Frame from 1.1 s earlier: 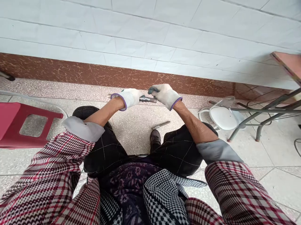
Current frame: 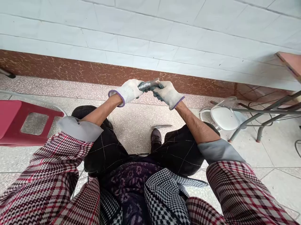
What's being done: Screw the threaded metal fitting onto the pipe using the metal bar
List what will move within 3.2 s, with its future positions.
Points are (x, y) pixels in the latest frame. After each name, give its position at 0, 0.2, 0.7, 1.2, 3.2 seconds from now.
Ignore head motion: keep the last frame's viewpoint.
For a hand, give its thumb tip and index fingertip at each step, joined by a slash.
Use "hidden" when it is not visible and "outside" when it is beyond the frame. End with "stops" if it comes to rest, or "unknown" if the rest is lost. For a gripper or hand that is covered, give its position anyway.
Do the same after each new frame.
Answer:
long metal pipe with threaded fitting: (134, 89) (133, 87) (134, 93) (129, 93) (128, 94)
left hand: (142, 92)/(145, 91) (140, 90)/(142, 90) (138, 96)/(141, 97) (135, 92)/(136, 93) (134, 95)/(135, 95)
right hand: (151, 89)/(148, 91) (146, 94)/(146, 98) (152, 92)/(149, 94) (148, 98)/(147, 100) (151, 96)/(149, 98)

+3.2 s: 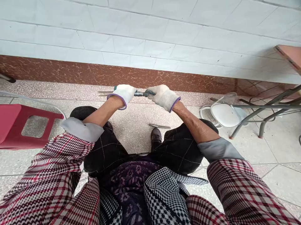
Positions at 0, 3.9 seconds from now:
long metal pipe with threaded fitting: (125, 94) (110, 68)
left hand: (131, 95)/(133, 95) (110, 57)/(109, 55)

